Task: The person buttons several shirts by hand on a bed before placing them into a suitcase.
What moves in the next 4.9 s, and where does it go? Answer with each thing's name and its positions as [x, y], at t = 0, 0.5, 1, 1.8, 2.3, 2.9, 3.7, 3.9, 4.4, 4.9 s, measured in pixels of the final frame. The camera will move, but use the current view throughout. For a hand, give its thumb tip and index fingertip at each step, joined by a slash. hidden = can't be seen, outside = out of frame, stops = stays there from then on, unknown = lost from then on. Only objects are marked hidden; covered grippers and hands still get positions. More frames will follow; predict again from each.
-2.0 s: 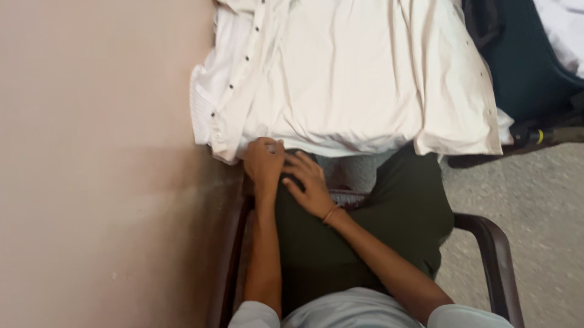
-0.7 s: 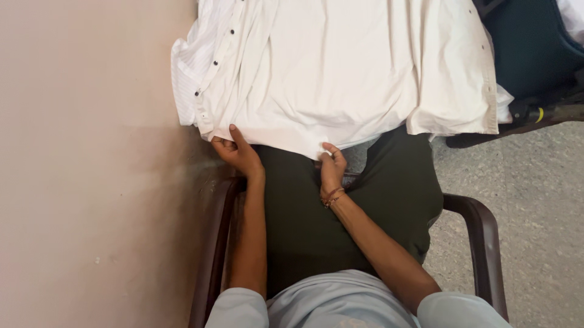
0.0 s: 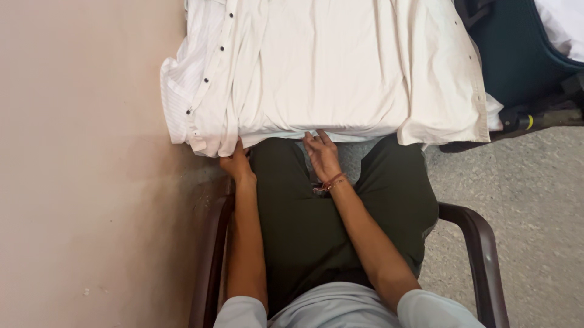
left hand: [239, 138]/[235, 137] [237, 139]/[227, 134] [317, 79]/[300, 64] [310, 58]/[290, 37] [313, 70]/[294, 44] [309, 66]/[293, 47] [292, 13]/outside [278, 2]/outside [291, 16]/[270, 1] [292, 19]/[274, 4]
right hand: [311, 141]/[316, 130] [313, 148]/[327, 141] [324, 79]/[337, 52] [337, 57]/[349, 32] [331, 77]/[345, 48] [330, 85]/[347, 56] [334, 86]/[351, 58] [333, 85]/[350, 57] [333, 84]/[349, 57] [344, 61]/[361, 62]

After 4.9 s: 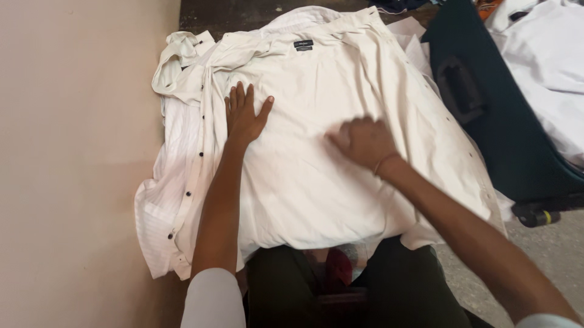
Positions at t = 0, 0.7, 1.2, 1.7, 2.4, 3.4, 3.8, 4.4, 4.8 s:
cream shirt with dark buttons: [310, 132] [316, 130] [321, 133] [326, 143] [334, 146] stops
left hand: [270, 101]/[249, 85] [253, 82]/[242, 67] [287, 141]/[269, 118] [279, 207]/[269, 179] [277, 228]/[268, 191] [317, 165]/[300, 139] stops
right hand: [332, 141]/[349, 136] [380, 70]/[364, 51] [375, 132]/[380, 106] [414, 192]/[409, 162] [429, 199]/[422, 171] [413, 188]/[409, 176] [362, 193]/[365, 159] [382, 224]/[379, 186] [457, 247]/[448, 239]

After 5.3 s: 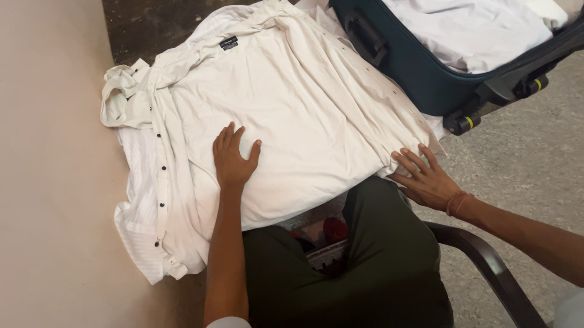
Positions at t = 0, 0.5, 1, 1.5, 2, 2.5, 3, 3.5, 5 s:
pale lavender shirt: [465, 26] [465, 26] [465, 26] [465, 26] [456, 17] [458, 24] [458, 24] [458, 26] [447, 17]
right hand: [399, 191]/[393, 174] [398, 184]/[381, 171] [405, 196]/[388, 181] [460, 32]/[477, 4] [481, 16]/[513, 19] [490, 14]/outside [502, 10]/[513, 3] [502, 13]/outside [461, 30]/[466, 11]

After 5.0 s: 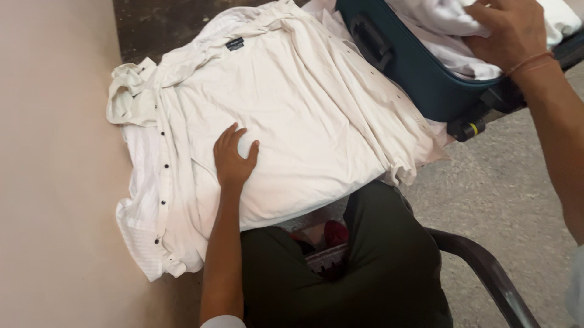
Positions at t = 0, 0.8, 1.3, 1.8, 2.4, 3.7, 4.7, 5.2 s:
pale lavender shirt: [456, 23] hidden hidden [234, 23] [266, 149] [233, 67] [241, 77] [242, 78]
left hand: [256, 144]/[244, 131] [257, 144]/[245, 131] [257, 141]/[245, 129] [196, 90]/[236, 84] [230, 133]/[236, 128] [221, 91]/[216, 92] [231, 114]/[211, 105] [218, 85]/[210, 96]

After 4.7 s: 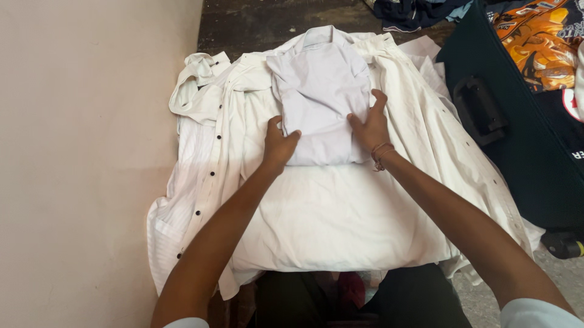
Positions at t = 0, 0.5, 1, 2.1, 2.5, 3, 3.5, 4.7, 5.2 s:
pale lavender shirt: [321, 100] [320, 101] [325, 103] [349, 193] [337, 198] [328, 185] [328, 189] [313, 179] [315, 197]
left hand: [299, 134]/[281, 117] [297, 101]/[284, 108] [292, 87]/[287, 87] [329, 271]/[331, 248] outside/[339, 313] [345, 306]/[318, 263] [335, 291]/[309, 253] [225, 273]/[218, 273] [288, 255]/[278, 231]
right hand: [351, 118]/[375, 94] [337, 102]/[357, 96] [341, 85]/[345, 76] [394, 266]/[390, 249] outside/[368, 311] [348, 280]/[354, 246] [315, 272]/[316, 259] [304, 215]/[317, 188] [263, 238]/[248, 213]

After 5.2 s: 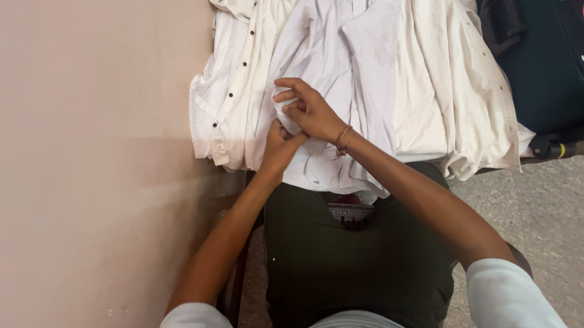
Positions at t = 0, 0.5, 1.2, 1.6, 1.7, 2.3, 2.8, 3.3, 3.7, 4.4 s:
pale lavender shirt: [338, 77] [334, 77] [330, 71] [324, 82] [324, 83] [328, 81] [326, 85] [326, 91] [327, 89] [328, 85]
left hand: [307, 129]/[299, 114] [291, 66]/[286, 62] [270, 67]/[264, 54] [268, 106]/[262, 94] [268, 109]/[264, 95] [281, 119]/[276, 112] [286, 120]/[282, 114] [285, 115]/[280, 111] stops
right hand: [288, 109]/[277, 85] [343, 88]/[340, 80] [346, 115]/[347, 102] [345, 116]/[345, 106] [345, 115]/[344, 104] [287, 136]/[291, 113] [292, 118]/[292, 111] [287, 114]/[287, 109] [287, 110]/[288, 108] [289, 107]/[291, 106]

